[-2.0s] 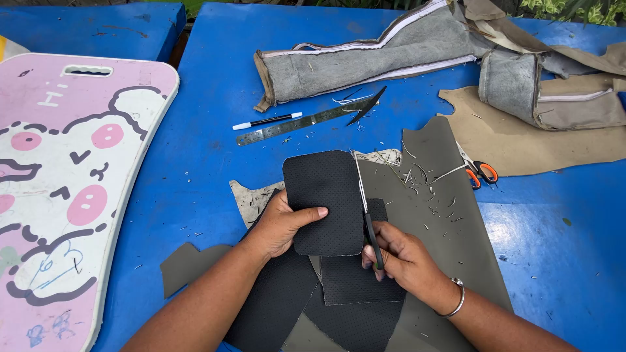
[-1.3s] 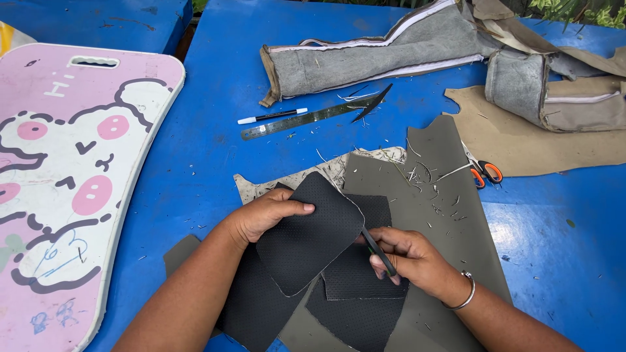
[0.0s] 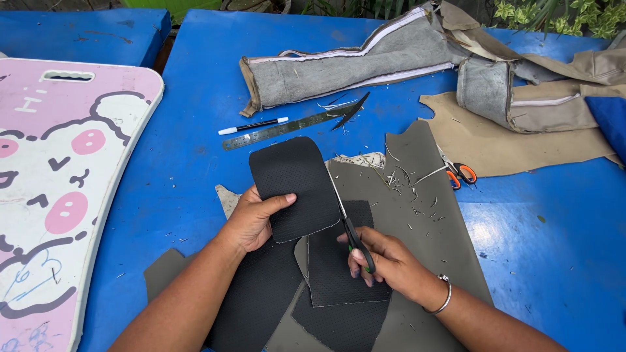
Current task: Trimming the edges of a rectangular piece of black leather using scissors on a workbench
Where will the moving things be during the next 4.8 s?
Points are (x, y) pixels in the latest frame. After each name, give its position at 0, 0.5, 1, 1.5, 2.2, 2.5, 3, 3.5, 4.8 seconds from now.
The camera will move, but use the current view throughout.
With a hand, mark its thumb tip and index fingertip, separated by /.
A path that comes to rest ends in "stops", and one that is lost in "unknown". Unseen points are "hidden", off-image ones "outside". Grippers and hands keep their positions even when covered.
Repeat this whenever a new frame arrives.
black leather piece with rounded corners: (295, 189) (306, 197) (318, 234) (338, 229) (345, 217) (326, 192) (298, 180) (301, 184) (313, 208)
scissors with black and green handles: (346, 219) (350, 216) (373, 204) (417, 196) (414, 204) (382, 209) (368, 206) (347, 222) (358, 213)
left hand: (294, 200)/(291, 178) (303, 214)/(305, 187) (309, 242)/(320, 226) (267, 196)/(334, 212) (339, 255)/(339, 206) (323, 215)/(317, 207) (286, 192)/(289, 169) (300, 202)/(286, 165) (297, 198)/(308, 190)
right hand: (354, 251)/(339, 241) (355, 247)/(350, 251) (361, 241)/(357, 222) (380, 217)/(387, 200) (374, 225)/(386, 206) (353, 243)/(361, 226) (362, 237)/(350, 222) (350, 252)/(337, 244) (356, 246)/(348, 237)

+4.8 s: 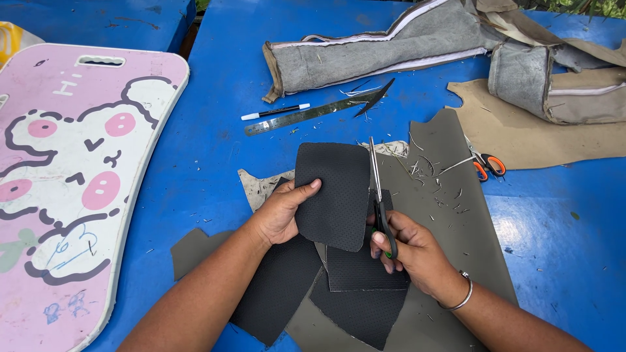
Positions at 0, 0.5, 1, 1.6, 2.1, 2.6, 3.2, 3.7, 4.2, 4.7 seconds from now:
black leather piece with rounded corners: (333, 196) (316, 210) (316, 219) (325, 216) (314, 169) (322, 176) (332, 193) (341, 201) (345, 233) (342, 184)
scissors with black and green handles: (379, 202) (371, 210) (372, 223) (374, 216) (367, 208) (371, 209) (376, 203) (396, 205) (407, 194) (405, 185)
left hand: (317, 185)/(328, 178) (303, 197)/(315, 182) (308, 206)/(321, 192) (315, 205)/(324, 195) (314, 184)/(307, 160) (322, 195)/(319, 169) (330, 209)/(332, 181) (337, 219)/(340, 185) (302, 185)/(334, 204) (323, 189)/(317, 169)
right hand: (375, 235)/(368, 226) (386, 241)/(359, 235) (378, 252)/(361, 240) (378, 243)/(362, 231) (373, 242)/(357, 234) (373, 243)/(361, 236) (375, 236)/(376, 241) (373, 241)/(370, 205) (383, 228)/(398, 185) (392, 214)/(389, 196)

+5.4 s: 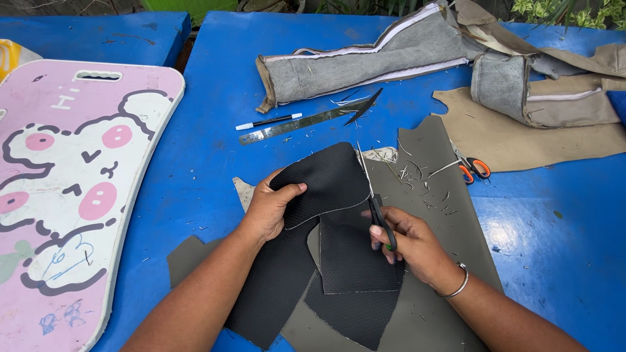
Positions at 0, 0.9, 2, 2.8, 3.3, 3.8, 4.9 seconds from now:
black leather piece with rounded corners: (324, 184) (333, 190) (309, 175) (322, 188) (329, 197) (334, 219) (318, 223)
scissors with black and green handles: (373, 198) (393, 187) (359, 210) (366, 211) (369, 205) (375, 197) (371, 212)
left hand: (307, 186)/(302, 170) (315, 194)/(311, 172) (313, 182)/(303, 164) (326, 195)/(319, 181) (331, 206)/(327, 191) (336, 224)/(335, 206) (312, 201)/(311, 204)
right hand: (369, 228)/(363, 216) (381, 216)/(380, 208) (359, 244)/(352, 227) (362, 240)/(359, 225) (367, 235)/(361, 222) (374, 228)/(367, 208) (383, 242)/(374, 218)

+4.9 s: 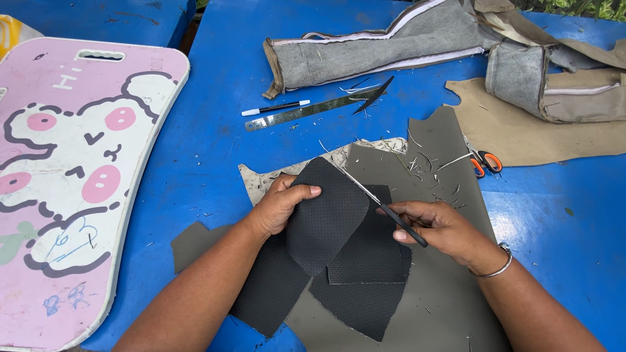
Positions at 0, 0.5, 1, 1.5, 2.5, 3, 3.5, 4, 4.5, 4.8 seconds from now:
black leather piece with rounded corners: (326, 214) (327, 218) (329, 222) (335, 224) (328, 174) (352, 198) (366, 228) (332, 166) (338, 172) (346, 182)
scissors with black and green handles: (380, 204) (376, 210) (378, 211) (377, 206) (378, 199) (409, 186) (407, 184) (389, 184) (390, 186) (397, 178)
left hand: (320, 191)/(319, 195) (320, 193)/(320, 198) (322, 201)/(319, 206) (330, 202)/(329, 205) (326, 179)/(318, 160) (350, 205)/(347, 186) (351, 226)/(355, 209) (314, 171)/(308, 157) (321, 179)/(317, 164) (327, 186)/(325, 169)
right hand: (392, 235)/(383, 211) (390, 240)/(381, 219) (389, 241)/(379, 220) (386, 238)/(377, 216) (378, 230)/(371, 216) (377, 219)/(390, 180) (393, 212)/(403, 176) (390, 217)/(385, 200) (391, 218)/(386, 198) (393, 212)/(390, 192)

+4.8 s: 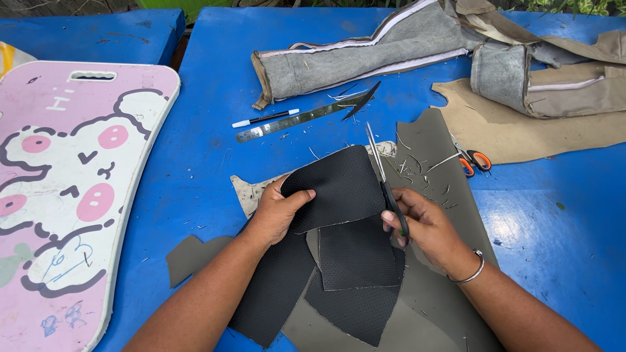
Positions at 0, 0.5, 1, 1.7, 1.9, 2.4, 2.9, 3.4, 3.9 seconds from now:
black leather piece with rounded corners: (335, 189) (348, 237) (312, 172) (319, 177) (319, 178) (330, 192) (337, 194) (360, 224) (316, 167)
scissors with black and green handles: (384, 182) (384, 198) (374, 192) (366, 202) (367, 202) (372, 196) (389, 188) (424, 168) (378, 190)
left hand: (316, 193)/(314, 177) (327, 225)/(343, 228) (308, 179)/(305, 167) (326, 193)/(317, 177) (327, 194)/(319, 178) (337, 211)/(332, 191) (336, 212)/(339, 193) (343, 231)/(345, 218) (302, 175)/(296, 163)
right hand: (382, 216)/(379, 196) (372, 230)/(379, 188) (373, 223)/(369, 200) (367, 233)/(360, 216) (367, 235)/(362, 217) (371, 228)/(365, 213) (367, 227)/(376, 185) (397, 199)/(418, 163) (380, 218)/(372, 202)

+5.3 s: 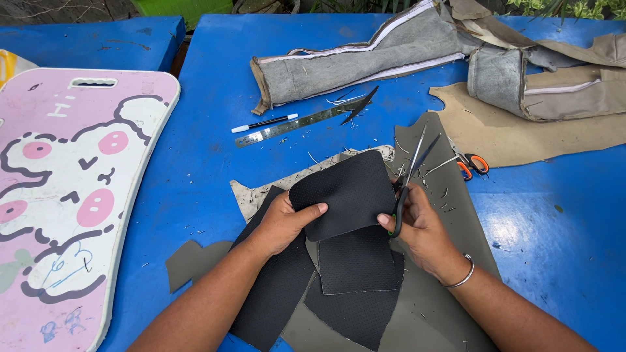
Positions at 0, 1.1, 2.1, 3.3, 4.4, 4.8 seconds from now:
black leather piece with rounded corners: (345, 195) (315, 178) (333, 207) (327, 229) stops
scissors with black and green handles: (406, 186) (362, 205) (374, 196) (381, 206) (372, 208) (373, 207)
left hand: (326, 209)/(326, 190) (316, 189)/(306, 173) (335, 219)/(331, 199) (319, 212)/(320, 212) (317, 219)/(321, 218) (314, 219)/(320, 216)
right hand: (379, 216)/(390, 180) (364, 238)/(357, 219) (373, 228)/(369, 210) (397, 239)/(385, 212) (398, 237)/(386, 197) (397, 237)/(386, 196)

